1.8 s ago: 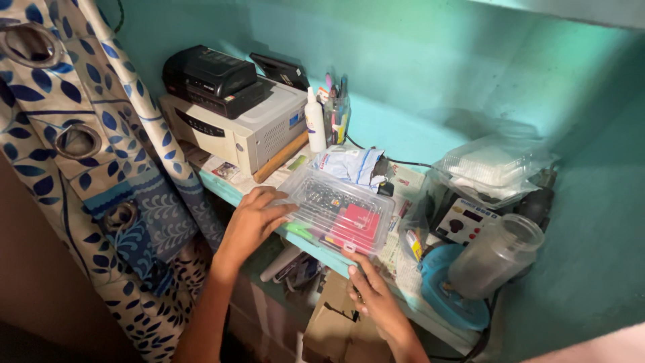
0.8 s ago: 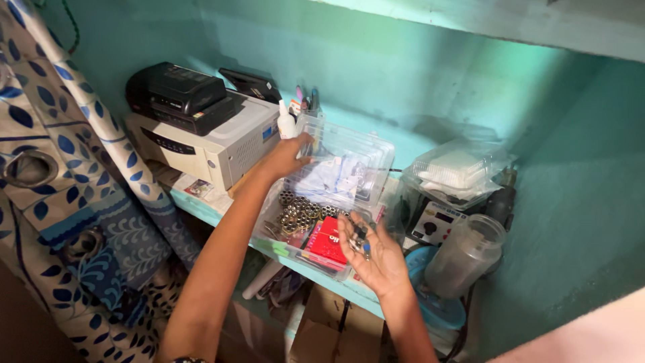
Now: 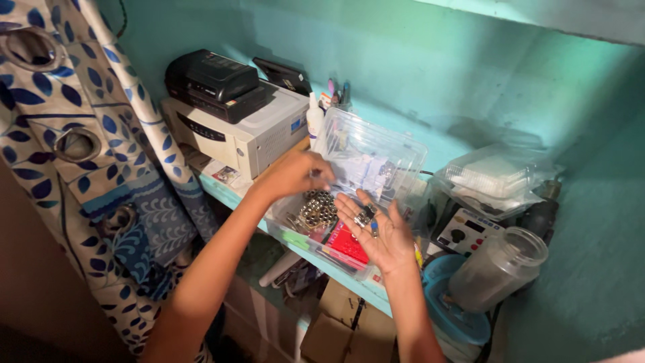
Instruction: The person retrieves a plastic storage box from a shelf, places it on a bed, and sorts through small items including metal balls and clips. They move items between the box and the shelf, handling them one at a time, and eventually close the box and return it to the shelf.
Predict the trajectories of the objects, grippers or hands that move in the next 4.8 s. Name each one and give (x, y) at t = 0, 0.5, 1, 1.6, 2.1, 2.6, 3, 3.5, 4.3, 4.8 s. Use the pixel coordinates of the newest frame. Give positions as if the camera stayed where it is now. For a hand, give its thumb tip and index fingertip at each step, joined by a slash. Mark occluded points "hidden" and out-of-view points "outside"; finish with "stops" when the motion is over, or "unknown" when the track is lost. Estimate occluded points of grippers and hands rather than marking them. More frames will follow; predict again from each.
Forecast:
handful of small metal connectors, one blue-tipped: (367, 219) (354, 208) (356, 212) (374, 210) (401, 223) (402, 226) (402, 232) (384, 234) (376, 232) (383, 221)
left hand: (325, 190)/(330, 178) (336, 217)/(346, 205) (339, 206)/(340, 196) (302, 223)/(311, 209) (301, 226)/(309, 214) (308, 232)/(310, 218) (342, 241)/(346, 224) (334, 219)/(346, 208) (342, 234)/(337, 217) (345, 226)/(341, 217)
right hand: (394, 197)/(355, 192) (382, 185)/(344, 182) (381, 194)/(348, 193) (381, 196)/(370, 199) (409, 199)/(400, 211) (407, 204)/(399, 214) (407, 209)/(398, 220) (382, 219)/(371, 219) (351, 233)/(345, 224) (359, 220)/(357, 211)

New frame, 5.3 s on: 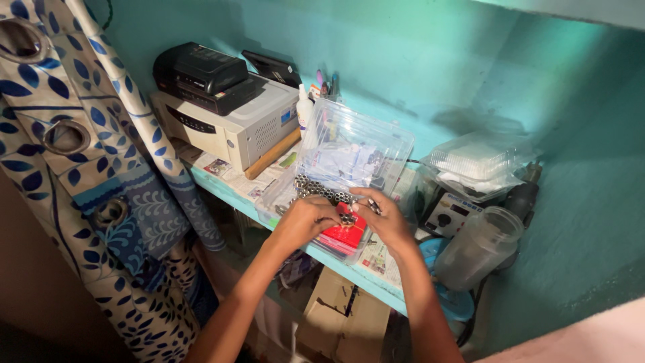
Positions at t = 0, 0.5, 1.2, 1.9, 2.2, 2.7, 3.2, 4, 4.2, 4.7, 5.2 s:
clear plastic storage box with hinged lid: (331, 201) (331, 201) (331, 201) (331, 201) (331, 201) (331, 201) (331, 201) (317, 195) (301, 184) (303, 190) (303, 190)
handful of small metal connectors, one blue-tipped: (373, 206) (365, 209) (364, 213) (362, 220) (371, 210) (371, 220) (368, 219) (360, 242) (339, 235) (382, 253) (372, 250)
small cluster of metal sockets: (346, 220) (345, 220) (345, 220) (344, 225) (346, 219) (349, 225) (345, 225) (287, 218) (286, 230) (351, 255) (354, 252)
left hand: (335, 225)/(337, 219) (336, 226)/(333, 221) (334, 228)/(335, 222) (332, 227)/(333, 220) (333, 227)/(334, 221) (339, 231)/(341, 225) (345, 242)/(348, 214) (298, 229)/(291, 211) (298, 243)/(292, 222) (353, 262)/(355, 246) (348, 264)/(356, 240)
right hand: (357, 210)/(353, 197) (347, 211)/(344, 205) (345, 213)/(345, 207) (348, 217)/(349, 207) (354, 207)/(356, 201) (355, 221)/(352, 214) (354, 220)/(355, 210) (351, 239)/(353, 230) (332, 230)/(333, 221) (376, 254)/(375, 247) (371, 252)/(369, 238)

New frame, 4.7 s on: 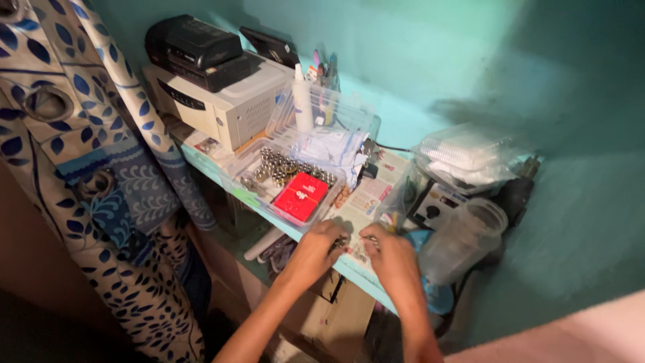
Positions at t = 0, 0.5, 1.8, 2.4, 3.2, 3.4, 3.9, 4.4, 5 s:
handful of small metal connectors, one blue-tipped: (372, 241) (362, 239) (365, 259) (366, 252) (367, 246) (366, 251) (361, 249) stops
left hand: (343, 250)/(345, 234) (338, 251)/(347, 228) (340, 254)/(350, 235) (343, 253)/(348, 238) (342, 245)/(346, 239) (342, 246)/(345, 238) (341, 242)/(345, 236) (342, 238)/(343, 232) (347, 226)/(348, 222)
right hand: (366, 242)/(365, 235) (362, 241)/(361, 227) (354, 252)/(356, 248) (352, 246)/(356, 243) (353, 239)/(355, 238) (355, 248)/(362, 239) (352, 249)/(357, 238) (345, 244)/(356, 237) (355, 244)/(358, 238)

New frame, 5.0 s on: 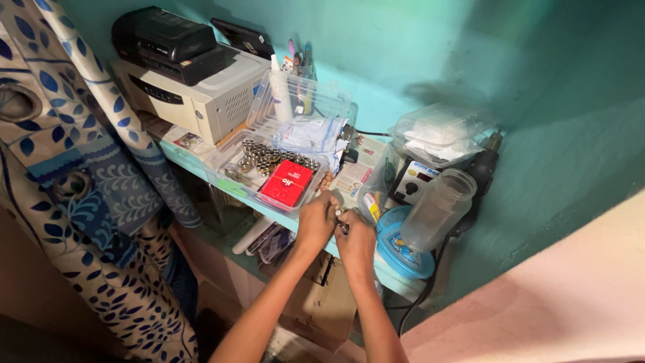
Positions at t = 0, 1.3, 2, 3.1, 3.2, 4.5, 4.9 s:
left hand: (331, 208)/(331, 203) (326, 218)/(325, 208) (319, 214)/(323, 208) (314, 224)/(318, 199) (317, 224)/(314, 199) (327, 228)/(317, 207) (327, 227)/(326, 211)

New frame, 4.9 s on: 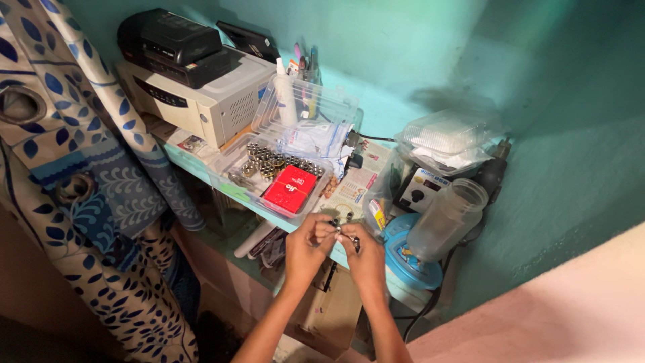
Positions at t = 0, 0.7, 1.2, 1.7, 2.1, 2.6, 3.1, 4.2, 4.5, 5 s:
handful of small metal connectors, one blue-tipped: (355, 242) (350, 240) (352, 230) (351, 236) (353, 242) (349, 247) (345, 259) (338, 189) (328, 163) (323, 145)
left hand: (332, 236)/(331, 219) (329, 235)/(326, 230) (326, 237)/(320, 224) (327, 237)/(318, 220) (327, 241)/(322, 224) (324, 247)/(331, 234) (345, 267)/(339, 251) (239, 180)/(240, 170) (236, 148)/(240, 136) (246, 139)/(260, 132)
right hand: (339, 235)/(345, 228) (337, 235)/(342, 229) (350, 228)/(358, 214) (342, 230)/(347, 224) (365, 227)/(345, 221) (379, 224)/(339, 209) (376, 229)/(332, 215) (341, 173)/(332, 163) (330, 151)/(317, 140) (340, 125)/(314, 122)

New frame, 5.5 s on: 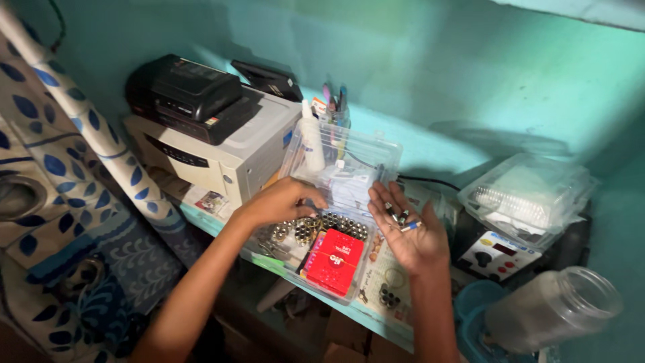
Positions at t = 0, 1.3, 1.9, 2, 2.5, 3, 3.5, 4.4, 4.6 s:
handful of small metal connectors, one blue-tipped: (401, 219) (394, 239) (416, 247) (425, 247) (442, 303) (435, 354) (444, 350) (433, 343) (433, 344)
small metal connector: hidden (383, 233) (311, 220) (305, 225) (387, 334) (416, 356) (428, 356) hidden hidden
left hand: (312, 216)/(325, 205) (374, 236)/(386, 228) (313, 228)/(313, 216) (306, 232)/(308, 220) (388, 341)/(379, 315) outside/(412, 354) outside/(428, 349) (427, 357)/(427, 341) (424, 355)/(425, 330)
right hand: (432, 199)/(391, 187) (415, 210)/(384, 209) (426, 254)/(414, 227) (429, 262)/(420, 228) (438, 309)/(426, 296) (437, 360)/(434, 343) (446, 354)/(443, 339) (437, 351)/(437, 325) (439, 355)/(441, 326)

